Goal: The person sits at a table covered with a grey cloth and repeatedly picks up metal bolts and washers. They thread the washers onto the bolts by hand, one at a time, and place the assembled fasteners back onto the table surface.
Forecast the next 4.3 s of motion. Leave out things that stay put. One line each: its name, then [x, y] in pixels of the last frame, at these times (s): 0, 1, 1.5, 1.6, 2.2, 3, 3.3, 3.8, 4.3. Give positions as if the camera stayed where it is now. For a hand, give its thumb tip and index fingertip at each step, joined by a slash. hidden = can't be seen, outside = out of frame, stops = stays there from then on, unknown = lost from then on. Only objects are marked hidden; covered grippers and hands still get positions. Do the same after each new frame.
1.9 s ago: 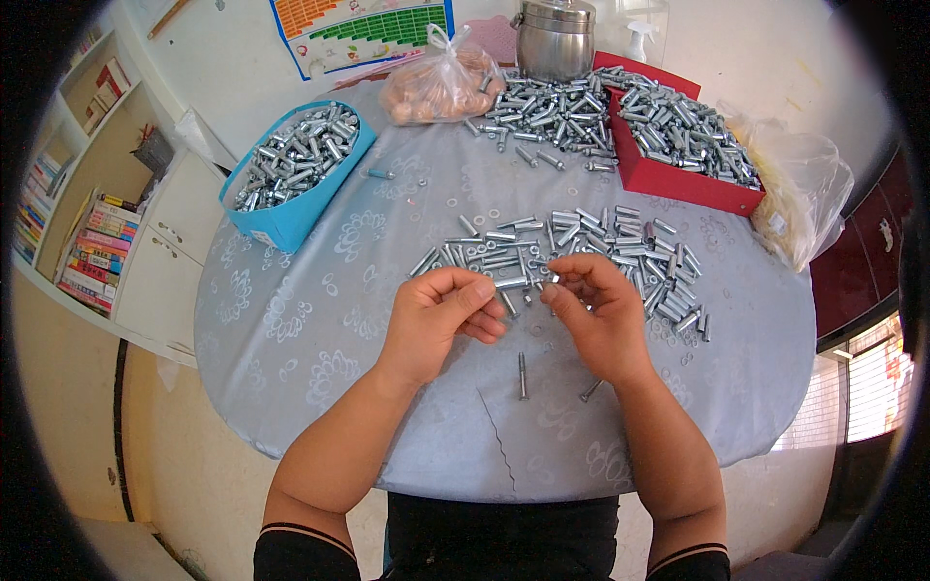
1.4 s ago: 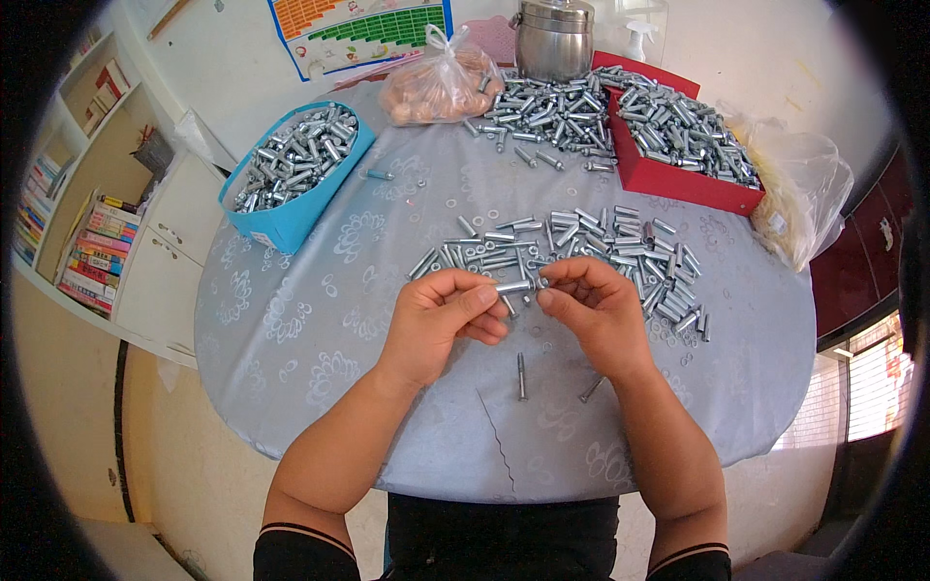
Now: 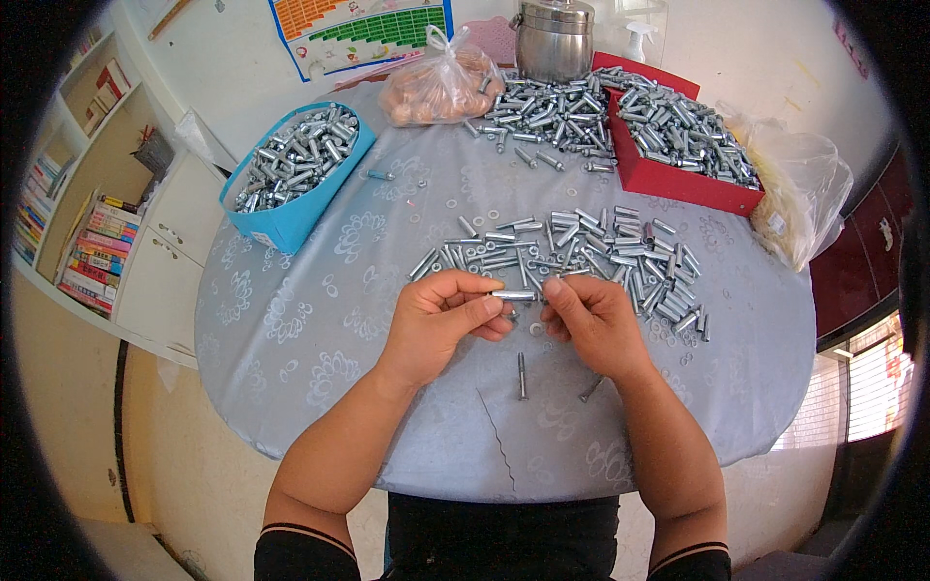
silver bolt with sleeve: [513, 295] [510, 290] [510, 290] [510, 291] [505, 292] [507, 293] [507, 292] [511, 293] [524, 351]
left hand: [492, 299]/[499, 286] [489, 294]/[495, 281] [491, 295]/[496, 280] [490, 297]/[495, 281] [489, 296]/[495, 281] [489, 299]/[495, 283] [490, 302]/[495, 283] [494, 303]/[498, 286] [465, 278]/[471, 268]
right hand: [544, 297]/[544, 305] [543, 291]/[538, 295] [548, 286]/[544, 289] [545, 297]/[544, 293] [543, 300]/[544, 293] [540, 298]/[537, 292] [538, 306]/[537, 297] [538, 300]/[532, 288] [545, 314]/[542, 319]

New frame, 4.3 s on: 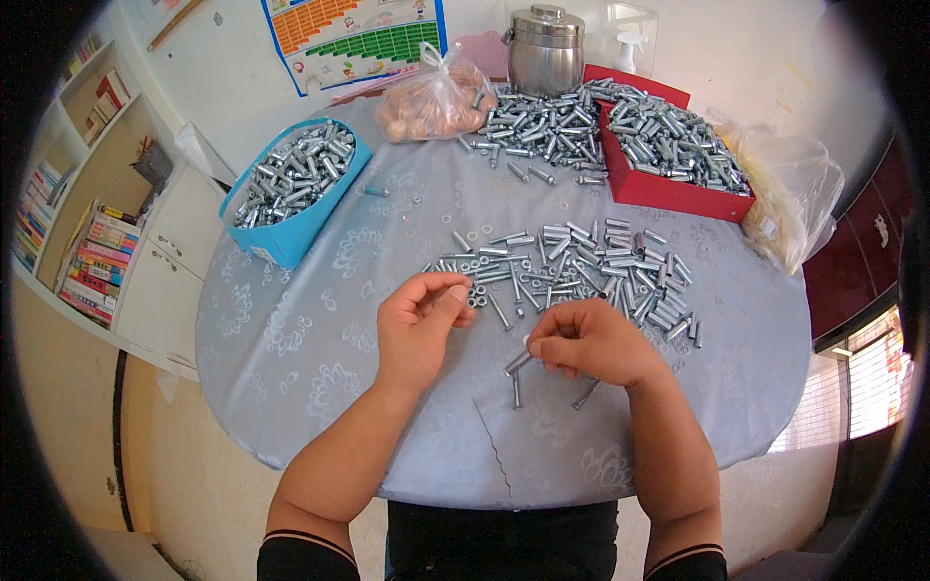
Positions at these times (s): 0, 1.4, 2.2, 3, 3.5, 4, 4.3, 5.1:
silver threaded bolt: hidden hidden hidden hidden [501, 313] [522, 299] stops
silver metal sleeve: [461, 241] [461, 241] [462, 241] [543, 337] [542, 329] [564, 277] [547, 288] [530, 297]
left hand: [461, 292]/[466, 282] [427, 306]/[418, 310] [443, 246]/[457, 234] [522, 341]/[527, 326] [491, 301]/[498, 274] [503, 312]/[512, 295] [504, 313]/[513, 297] [500, 311]/[518, 287]
right hand: [538, 326]/[536, 331] [600, 260]/[588, 258] [573, 282]/[570, 276] [606, 263]/[600, 259] [547, 338]/[546, 323] [573, 284]/[573, 270] [559, 296]/[561, 280] [552, 307]/[553, 296]

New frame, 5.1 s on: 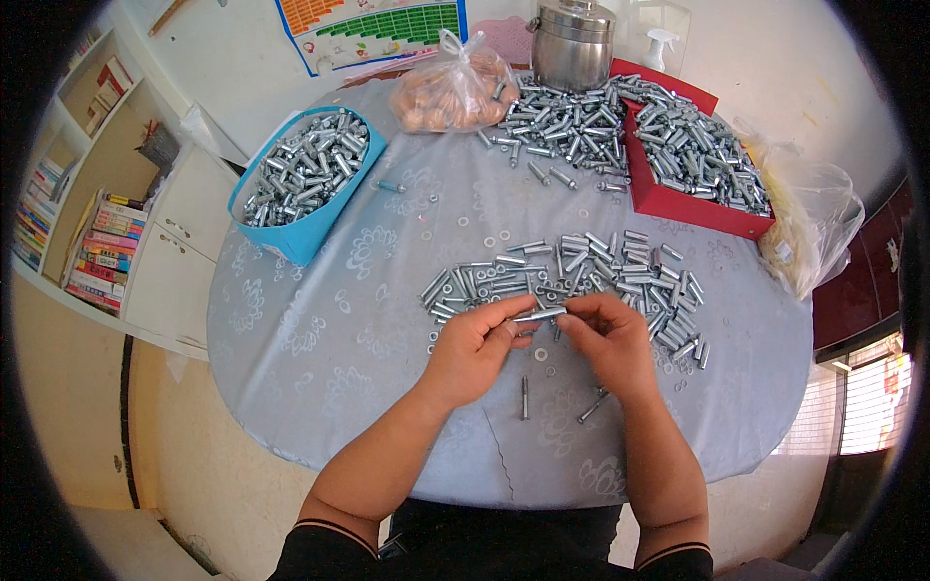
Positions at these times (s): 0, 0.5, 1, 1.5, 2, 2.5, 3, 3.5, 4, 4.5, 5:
silver threaded bolt: [535, 315] [535, 317] [518, 305] [523, 309] [532, 317] [534, 317] [529, 312] [537, 322] stops
silver metal sleeve: [543, 314] [538, 316] [517, 305] [520, 309] [529, 317] [533, 317] [528, 312] [536, 322] stops
flat metal washer: [541, 353] [541, 353] [539, 349] [564, 310] [557, 317] [552, 317] hidden hidden hidden hidden hidden
left hand: [513, 324]/[531, 299] [523, 332]/[530, 311] [503, 313]/[509, 296] [508, 314]/[513, 300] [515, 322]/[523, 308] [516, 322]/[524, 309] [512, 317]/[518, 304] [519, 327]/[527, 313] [518, 325]/[526, 313] [520, 326]/[527, 315] [525, 329]/[532, 319]
right hand: [564, 321]/[566, 310] [561, 325]/[560, 315] [551, 358]/[549, 352] [567, 325]/[569, 319] [565, 316]/[560, 313] [561, 324]/[558, 314] [559, 372]/[557, 365] [571, 318]/[568, 315] [568, 317]/[564, 316] [558, 328]/[559, 319] [559, 325]/[561, 315]

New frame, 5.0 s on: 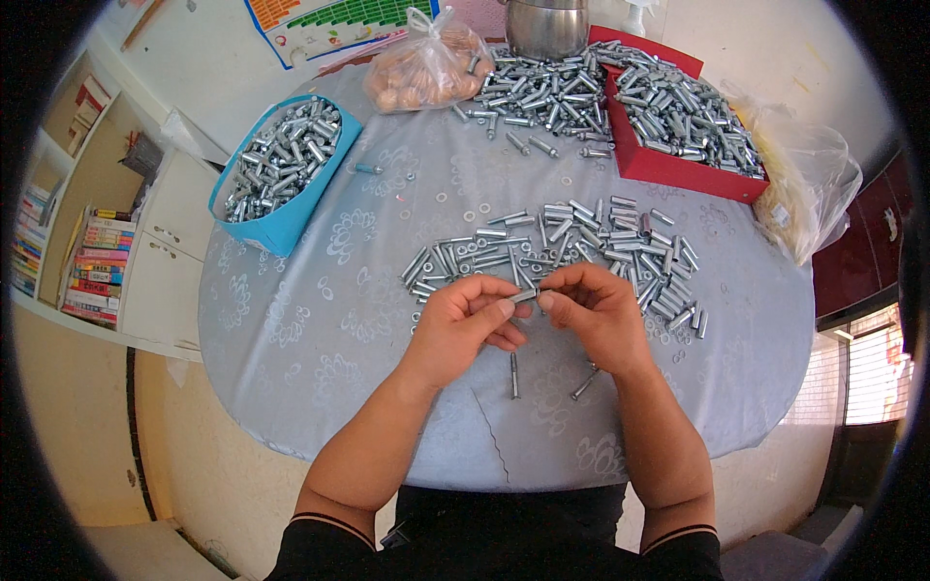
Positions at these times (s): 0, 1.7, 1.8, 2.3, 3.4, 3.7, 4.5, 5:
silver threaded bolt: [523, 296] [414, 227] [404, 229] [444, 256] [489, 300] stops
silver metal sleeve: [522, 296] [413, 227] [402, 230] [442, 256] [486, 300] [490, 306] stops
left hand: [509, 304]/[516, 293] [400, 243]/[411, 219] [388, 247]/[400, 222] [425, 268]/[438, 247] [468, 307]/[480, 288] [470, 311]/[482, 292] [471, 311]/[485, 294] unknown
right hand: [545, 298]/[546, 287] [520, 309]/[516, 297] [483, 346]/[478, 328] [483, 319]/[486, 303] [519, 312]/[523, 296] [517, 322]/[520, 300] [522, 321]/[528, 312] [521, 314]/[528, 310]

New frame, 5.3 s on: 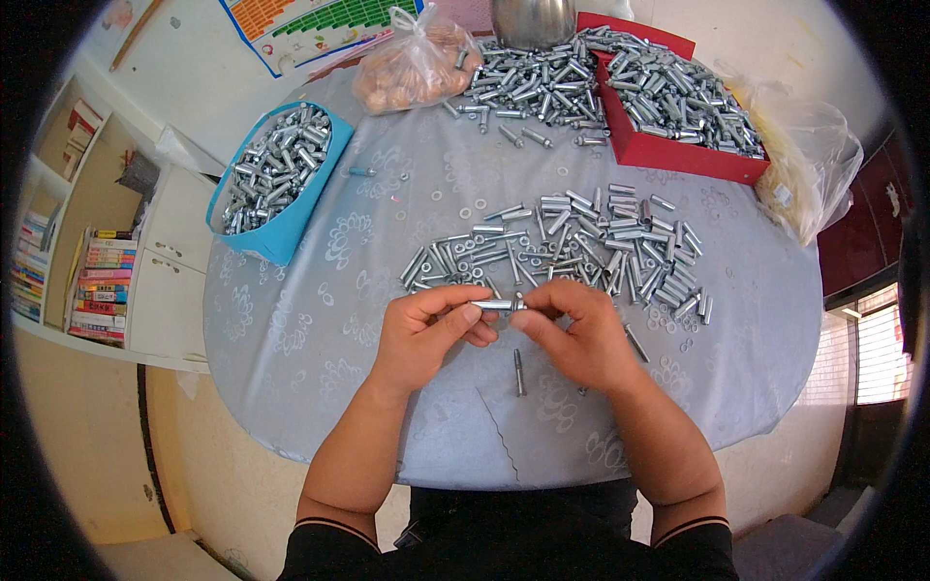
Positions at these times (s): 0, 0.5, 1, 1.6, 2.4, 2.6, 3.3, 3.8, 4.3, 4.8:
silver threaded bolt: [496, 305] [496, 306] [499, 306] [542, 188] hidden hidden hidden hidden hidden hidden
silver metal sleeve: [494, 305] [494, 306] [497, 306] [542, 188] hidden hidden hidden hidden hidden hidden
silver threaded bolt: [498, 296] [498, 296] [498, 296] [498, 296] [503, 308] [497, 305] [478, 297] [499, 308] [539, 278] [531, 276]
silver metal sleeve: hidden hidden hidden hidden hidden hidden hidden hidden [614, 249] [574, 273]
left hand: [474, 310]/[488, 292] [474, 311]/[488, 293] [479, 315]/[489, 293] [405, 269]/[413, 253] [496, 322]/[511, 300] [495, 325]/[510, 308] [488, 305]/[492, 287] [479, 284]/[486, 266] [516, 275]/[523, 260] [515, 277]/[518, 261]
right hand: [520, 320]/[527, 308] [520, 317]/[526, 307] [522, 319]/[520, 305] [594, 248]/[575, 238] [631, 227]/[614, 233] [631, 227]/[614, 233] [676, 219]/[664, 216] [628, 278]/[638, 258] [620, 276]/[619, 259] [588, 276]/[585, 261]

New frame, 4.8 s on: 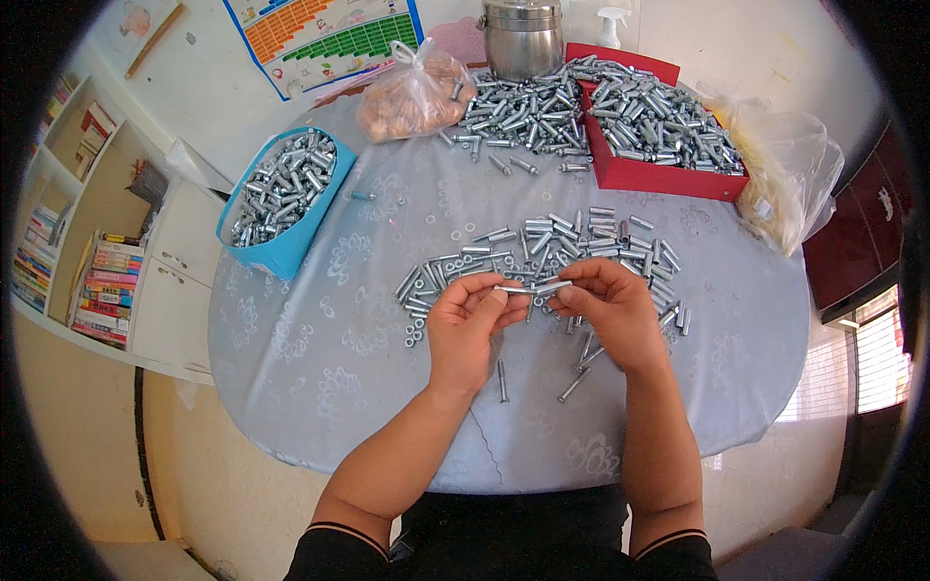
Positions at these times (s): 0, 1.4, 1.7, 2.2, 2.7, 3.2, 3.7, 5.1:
silver threaded bolt: [513, 290] [554, 313] [568, 327] [576, 328] [579, 331] [590, 343] [587, 342] [580, 330]
silver metal sleeve: [552, 288] [550, 310] [562, 325] [569, 328] [571, 329] [582, 342] [579, 341] [573, 329]
flat metal washer: hidden hidden hidden [625, 314] [599, 329] [604, 341] hidden hidden
left hand: [498, 291]/[501, 277] [536, 315]/[541, 300] [548, 330]/[552, 314] [556, 338]/[558, 321] [553, 337]/[555, 322] [565, 349]/[567, 333] [566, 351]/[568, 335] [557, 339]/[559, 326]
right hand: [566, 290]/[562, 276] [649, 317]/[643, 308] [642, 333]/[638, 320] [634, 325]/[637, 317] [604, 341]/[607, 330] [603, 357]/[605, 333] [663, 329]/[657, 323] [610, 327]/[611, 320]

